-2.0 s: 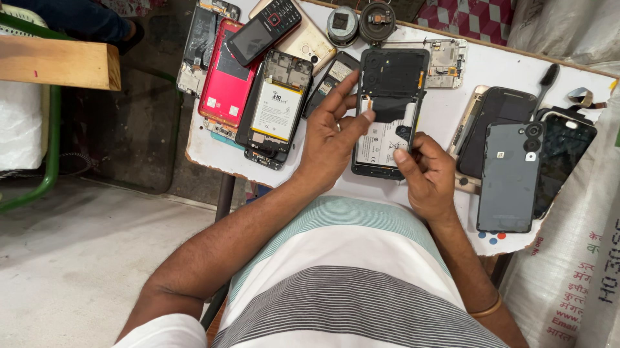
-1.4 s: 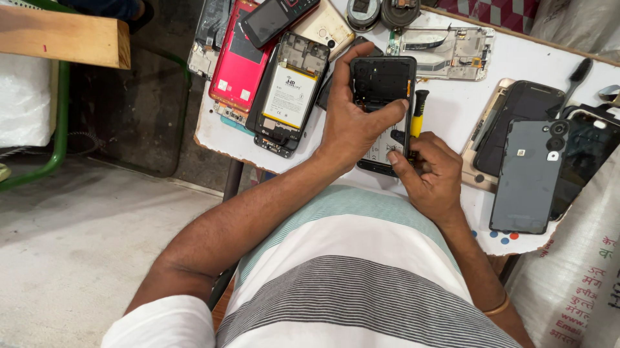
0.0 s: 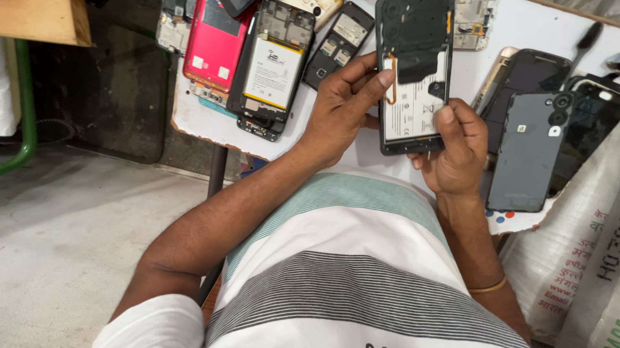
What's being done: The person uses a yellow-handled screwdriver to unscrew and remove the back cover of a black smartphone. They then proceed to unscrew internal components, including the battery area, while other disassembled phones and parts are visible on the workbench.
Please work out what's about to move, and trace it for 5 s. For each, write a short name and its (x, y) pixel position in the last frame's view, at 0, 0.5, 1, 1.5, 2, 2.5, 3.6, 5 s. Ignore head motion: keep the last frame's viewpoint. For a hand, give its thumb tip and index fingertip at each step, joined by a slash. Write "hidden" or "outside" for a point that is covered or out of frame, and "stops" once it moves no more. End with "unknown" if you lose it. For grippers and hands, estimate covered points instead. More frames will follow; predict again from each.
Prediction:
black smartphone with exposed battery: (415, 70) (408, 71) (392, 71) (403, 80) (406, 88) (411, 93) (429, 90) (414, 103)
yellow-handled screwdriver: (429, 155) (420, 148) (483, 98) (503, 124) (495, 124) (485, 128) (474, 128) (461, 136)
left hand: (384, 76)/(395, 56) (376, 72)/(387, 46) (365, 68)/(375, 47) (385, 90)/(376, 40) (364, 141)/(391, 87) (372, 152)/(392, 99) (374, 134)/(384, 102) (371, 164)/(381, 96)
right hand: (447, 109)/(425, 117) (437, 113)/(417, 103) (457, 121)/(452, 96) (467, 130)/(533, 136) (460, 134)/(547, 145) (462, 137)/(536, 140) (450, 134)/(520, 132) (438, 135)/(498, 131)

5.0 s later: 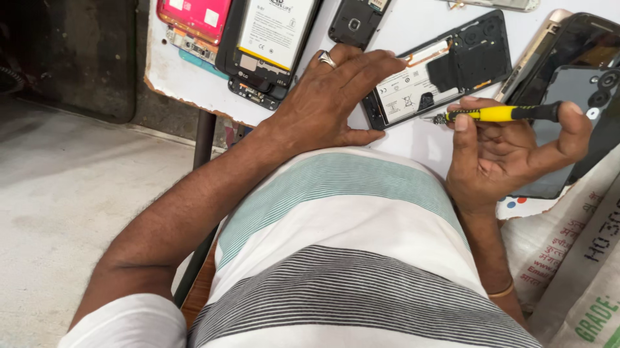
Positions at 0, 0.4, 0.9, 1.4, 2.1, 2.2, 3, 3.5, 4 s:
yellow-handled screwdriver: (495, 114) (459, 104) (446, 95) (434, 103) (442, 98) (444, 97) (435, 108) (435, 110) (423, 106)
left hand: (379, 142)/(404, 61) (382, 144)/(410, 50) (384, 142)/(409, 46) (383, 141)/(406, 45) (382, 138)/(400, 44) (381, 139)/(400, 45) (384, 139)/(408, 43) (383, 139)/(404, 42) (383, 139)/(401, 44)
right hand: (464, 111)/(549, 111) (432, 108)/(507, 95) (421, 103)/(492, 77) (413, 106)/(474, 93) (418, 102)/(484, 93) (417, 103)/(485, 92) (415, 108)/(474, 98) (407, 110)/(469, 108) (392, 109)/(456, 95)

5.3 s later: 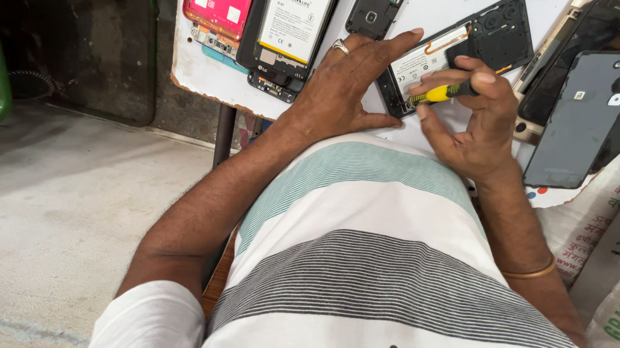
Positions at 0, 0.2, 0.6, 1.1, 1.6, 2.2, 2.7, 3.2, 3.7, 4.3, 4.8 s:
black smartphone with exposed battery: (455, 58) (457, 55) (453, 55) (445, 56) (429, 62) (429, 63) (438, 58) (450, 55) (459, 56) stops
yellow-handled screwdriver: (439, 94) (444, 83) (447, 84) (435, 90) (435, 108) (436, 103) (442, 98) (449, 91) (505, 72) (497, 66) (501, 76)
left hand: (398, 133)/(415, 33) (399, 133)/(416, 33) (397, 133)/(414, 31) (393, 132)/(410, 32) (387, 132)/(406, 31) (389, 131)/(405, 34) (392, 132)/(410, 28) (396, 132)/(415, 27) (404, 132)/(413, 52) (412, 109)/(401, 96) (398, 118)/(401, 62)
right hand: (411, 110)/(466, 74) (403, 101)/(464, 64) (412, 101)/(490, 60) (407, 107)/(476, 72) (406, 112)/(461, 100) (410, 109)/(460, 90) (413, 106)/(471, 82) (421, 105)/(486, 71) (453, 91)/(576, 49) (452, 91)/(563, 49) (454, 97)/(572, 57)

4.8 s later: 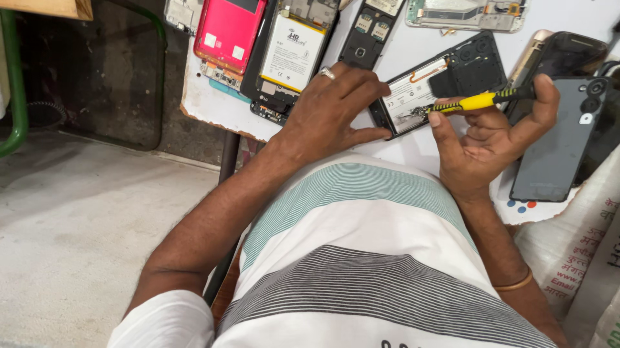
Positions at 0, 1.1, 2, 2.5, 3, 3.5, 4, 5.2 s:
black smartphone with exposed battery: (438, 85) (432, 87) (432, 87) (432, 87) (437, 71) (428, 82) (428, 82) (445, 76)
yellow-handled screwdriver: (477, 102) (457, 88) (450, 82) (451, 87) (468, 66) (450, 11) (488, 15) (469, 93)
left hand: (387, 138)/(387, 90) (180, 21)/(170, 19) (353, 132)/(355, 101) (372, 125)/(377, 91) (388, 139)/(382, 72) (373, 124)/(358, 66) (375, 92)/(366, 56) (380, 135)/(373, 87)
right hand: (438, 120)/(535, 86) (428, 105)/(502, 70) (423, 104)/(498, 67) (427, 109)/(510, 61) (428, 93)/(522, 52) (429, 44)/outside (451, 52)/outside (442, 108)/(520, 77)

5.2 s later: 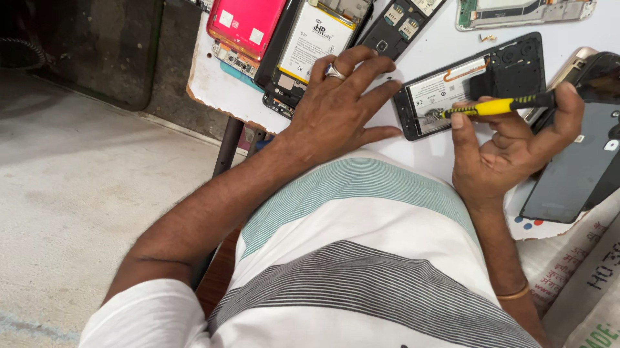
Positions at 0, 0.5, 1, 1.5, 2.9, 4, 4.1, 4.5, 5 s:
yellow-handled screwdriver: (493, 107) (472, 94) (468, 98) (445, 105) (437, 98) (441, 98) (443, 95) (435, 108) (465, 101)
right hand: (461, 119)/(552, 100) (444, 104)/(531, 82) (443, 106)/(521, 88) (415, 108)/(477, 95) (405, 108)/(469, 79) (408, 111)/(472, 81) (412, 110)/(484, 75) (414, 116)/(465, 92) (438, 112)/(511, 98)

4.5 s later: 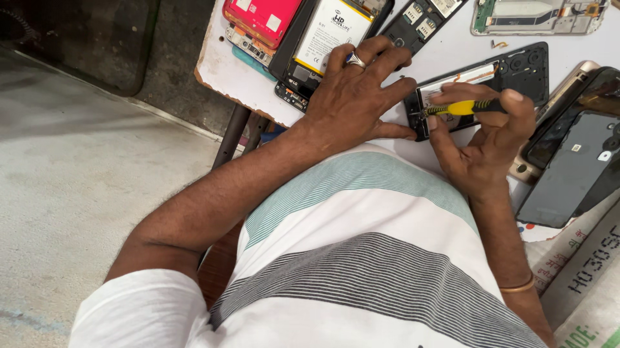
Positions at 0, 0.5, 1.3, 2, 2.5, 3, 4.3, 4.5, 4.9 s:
yellow-handled screwdriver: (461, 108) (488, 104) (457, 115) (456, 117) (452, 114) (461, 105) (460, 107) (459, 111) (467, 104)
right hand: (434, 116)/(500, 92) (456, 114)/(539, 103) (433, 117)/(495, 108) (425, 117)/(489, 107) (429, 115)/(482, 110) (426, 106)/(495, 89) (426, 111)/(491, 93) (429, 114)/(486, 99) (432, 111)/(504, 87)

